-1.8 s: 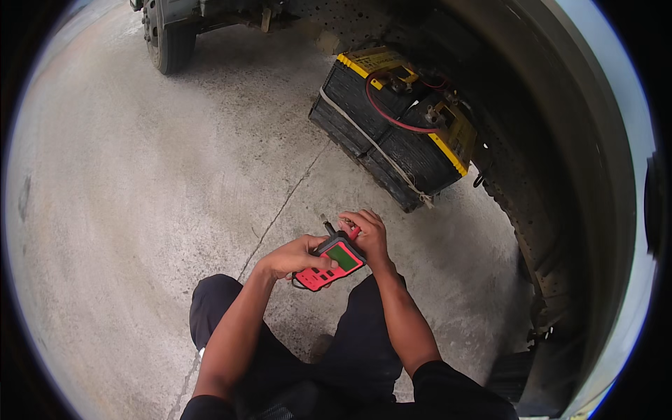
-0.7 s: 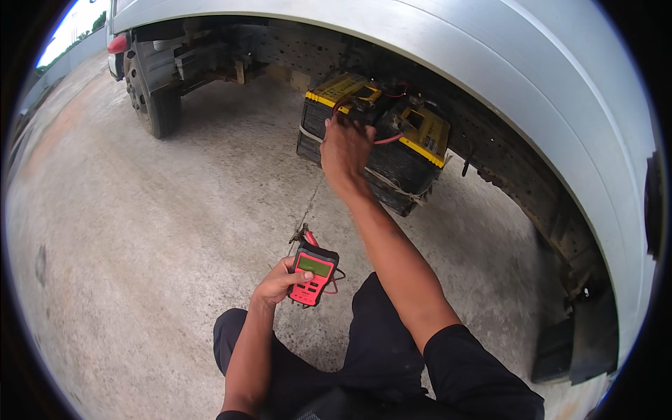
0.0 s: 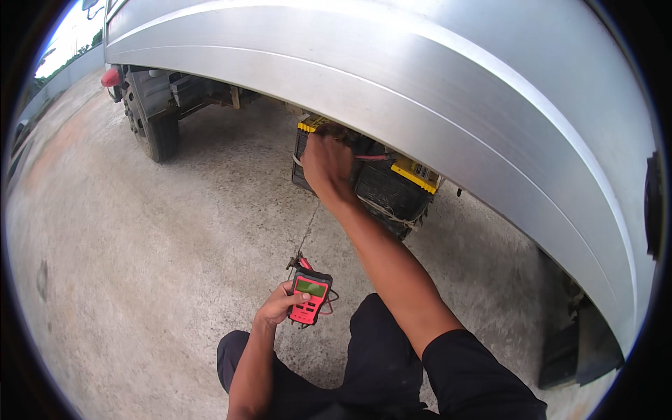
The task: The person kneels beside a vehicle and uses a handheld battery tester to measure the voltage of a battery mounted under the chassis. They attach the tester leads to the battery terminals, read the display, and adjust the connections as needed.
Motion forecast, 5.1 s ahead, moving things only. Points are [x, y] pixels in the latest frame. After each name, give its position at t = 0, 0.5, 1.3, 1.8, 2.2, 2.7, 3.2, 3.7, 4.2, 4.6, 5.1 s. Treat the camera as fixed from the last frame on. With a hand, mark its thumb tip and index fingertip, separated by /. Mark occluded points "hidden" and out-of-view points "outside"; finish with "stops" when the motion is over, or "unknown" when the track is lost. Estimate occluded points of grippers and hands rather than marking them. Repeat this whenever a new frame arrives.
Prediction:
thick red battery cable: [341, 156] [346, 166] [337, 152] [337, 152] [337, 144] [353, 166] stops
right hand: [310, 142]/[318, 135] [323, 162]/[330, 150] [392, 140]/[405, 145] [394, 137]/[405, 139] [368, 136]/[354, 142] [392, 160]/[382, 163] [397, 139]/[413, 131] [399, 144]/[400, 139] [393, 137]/[405, 141] [394, 140]/[401, 141] [401, 140]/[402, 137]

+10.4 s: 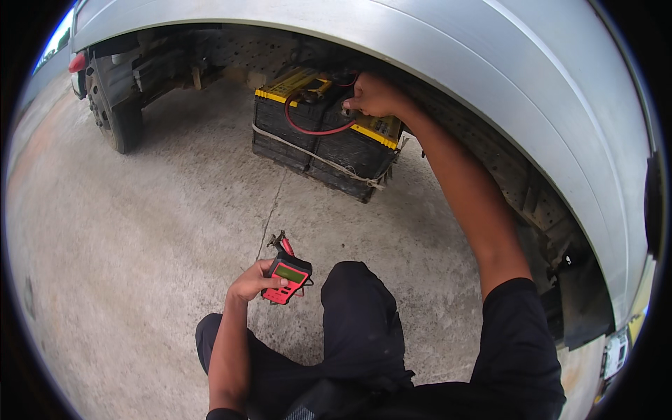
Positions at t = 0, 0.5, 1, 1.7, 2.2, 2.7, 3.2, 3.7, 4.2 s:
thick red battery cable: [303, 131] [303, 131] [306, 131] [268, 131] stops
right hand: [353, 105]/[360, 102] [353, 103]/[362, 102] [350, 98]/[355, 97] [308, 200]/[315, 196] [360, 106]/[357, 102] [353, 104]/[365, 105] [348, 99]/[368, 103] [343, 99]/[363, 104] [325, 177]/[337, 194]

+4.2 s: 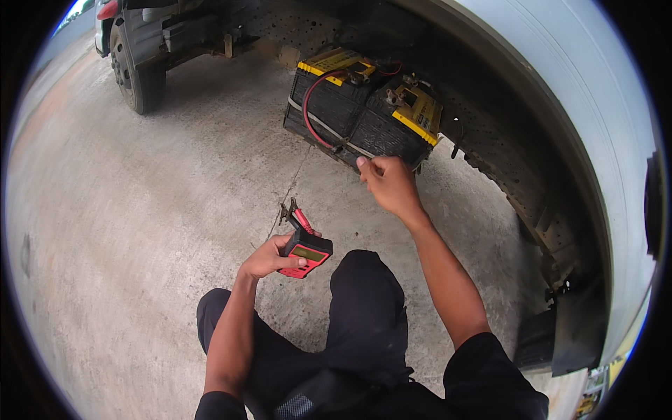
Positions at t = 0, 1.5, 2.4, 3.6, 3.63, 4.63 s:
red handheld battery tester: [304, 255] [275, 226] [304, 242] [333, 265] [335, 266] [330, 258]
red tester clamp with lead: [300, 218] [421, 115] [412, 95] [420, 109] stops
black tester clamp with lead: [290, 216] hidden hidden [319, 231] [321, 232] [320, 208]
left hand: [307, 263]/[315, 243] [265, 226]/[278, 208] [305, 251]/[309, 213] [334, 281]/[345, 253] [335, 282]/[346, 254] [338, 264]/[340, 237]
right hand: [359, 162]/[369, 181] [423, 118]/[422, 112] [408, 87]/[416, 99] [314, 221]/[329, 241] [311, 221]/[327, 244] [326, 230]/[333, 210]

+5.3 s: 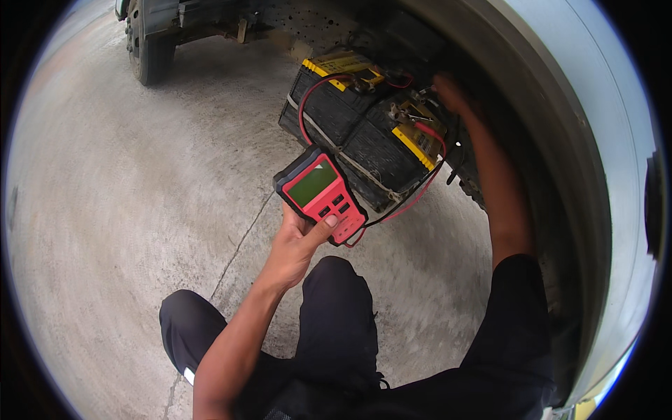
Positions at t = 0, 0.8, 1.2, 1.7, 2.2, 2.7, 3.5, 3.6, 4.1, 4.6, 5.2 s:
red handheld battery tester: [320, 196] [351, 167] [339, 155] [343, 155] [339, 162] [334, 170] [330, 184] [331, 182] stops
left hand: [334, 216]/[315, 181] [363, 179]/[334, 148] [349, 166]/[322, 140] [350, 170]/[326, 135] [346, 179]/[324, 144] [336, 192]/[321, 158] [331, 205]/[316, 173] [330, 200]/[317, 171] [328, 188]/[318, 163] stops
right hand: [439, 79]/[438, 67] [435, 76]/[440, 69] [449, 108]/[440, 107] [428, 103]/[421, 110] [358, 175]/[368, 141] [346, 181]/[355, 141] [343, 199]/[351, 154] [342, 201]/[352, 153] [337, 205]/[350, 150] [332, 201]/[348, 150] [331, 202]/[348, 151]

